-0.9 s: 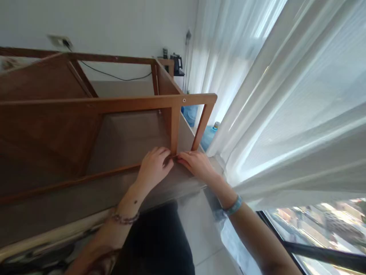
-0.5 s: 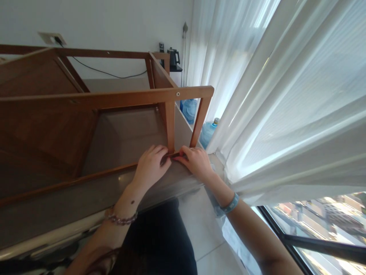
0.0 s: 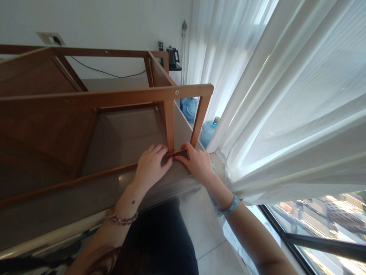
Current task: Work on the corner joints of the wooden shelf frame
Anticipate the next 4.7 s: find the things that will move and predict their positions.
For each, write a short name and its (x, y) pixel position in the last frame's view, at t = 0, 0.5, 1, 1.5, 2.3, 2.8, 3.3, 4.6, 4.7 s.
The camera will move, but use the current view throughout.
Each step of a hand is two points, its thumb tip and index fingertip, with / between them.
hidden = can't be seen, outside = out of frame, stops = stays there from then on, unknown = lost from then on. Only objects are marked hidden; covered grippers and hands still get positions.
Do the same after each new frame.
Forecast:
wooden shelf frame: (79, 105) (79, 105) (79, 105) (79, 105) (79, 105) (79, 105) (67, 116) (44, 125) (41, 126)
left hand: (170, 157)/(167, 155) (170, 158)/(168, 154) (168, 159)/(164, 150) (180, 203)/(180, 213) (173, 142)/(157, 124) (180, 83)/(156, 65) (188, 93)/(172, 83) (195, 107)/(180, 109) (197, 107)/(181, 110)
right hand: (174, 155)/(183, 149) (175, 158)/(181, 148) (189, 158)/(183, 150) (199, 198)/(209, 173) (195, 168)/(193, 178) (195, 150)/(192, 159) (186, 151)/(181, 144) (189, 165)/(182, 162) (189, 165)/(182, 164)

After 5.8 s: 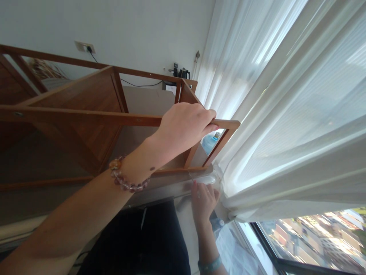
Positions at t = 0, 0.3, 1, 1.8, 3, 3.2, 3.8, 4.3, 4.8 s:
right hand: (197, 183)/(195, 193) (196, 183)/(195, 194) (198, 185)/(197, 196) (199, 184)/(197, 195) (201, 182)/(197, 194) (201, 182)/(198, 195) (194, 183)/(196, 195) (194, 179)/(194, 195) (192, 180)/(184, 187)

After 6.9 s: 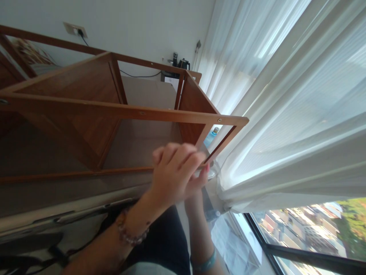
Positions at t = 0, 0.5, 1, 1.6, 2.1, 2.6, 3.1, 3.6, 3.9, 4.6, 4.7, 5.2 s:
left hand: (203, 162)/(200, 158) (189, 182)/(186, 184) (190, 183)/(188, 186) (190, 183)/(187, 187) (192, 182)/(189, 183) (191, 180)/(193, 183) (193, 179)/(198, 178) (192, 178)/(197, 177) (194, 177)/(198, 178) (191, 176)/(196, 174) (192, 176)/(195, 175) (192, 176)/(195, 178)
right hand: (194, 173)/(184, 181) (193, 173)/(184, 178) (193, 171)/(182, 178) (193, 187)/(192, 190) (195, 186)/(191, 190) (196, 181)/(191, 189) (195, 181)/(190, 186) (195, 185)/(195, 187) (195, 184)/(192, 186) (194, 180)/(188, 187) (193, 181)/(188, 187) (192, 182)/(192, 187)

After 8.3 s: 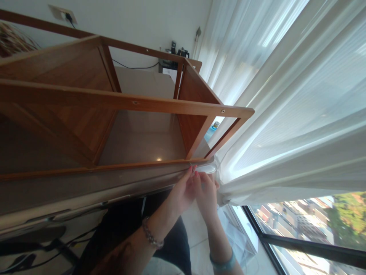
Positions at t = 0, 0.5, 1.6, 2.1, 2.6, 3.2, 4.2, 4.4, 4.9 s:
left hand: (193, 169)/(197, 168) (194, 168)/(195, 168) (195, 167)/(195, 175) (194, 170)/(198, 169) (195, 168)/(197, 169) (190, 172)/(195, 173) (227, 113)/(221, 111) (225, 110)/(220, 111) (226, 107)/(219, 112)

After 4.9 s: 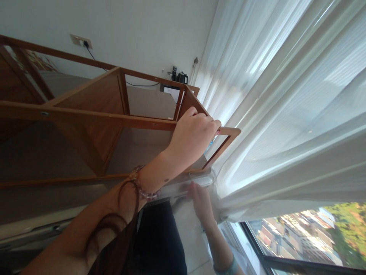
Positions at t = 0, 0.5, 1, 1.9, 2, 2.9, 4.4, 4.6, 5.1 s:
right hand: (194, 182)/(187, 193) (193, 184)/(193, 181) (188, 186)/(192, 182) (194, 181)/(192, 189) (195, 181)/(190, 189) (191, 181)/(188, 189) (186, 187)/(188, 183) (186, 187)/(191, 187) (186, 188)/(194, 190)

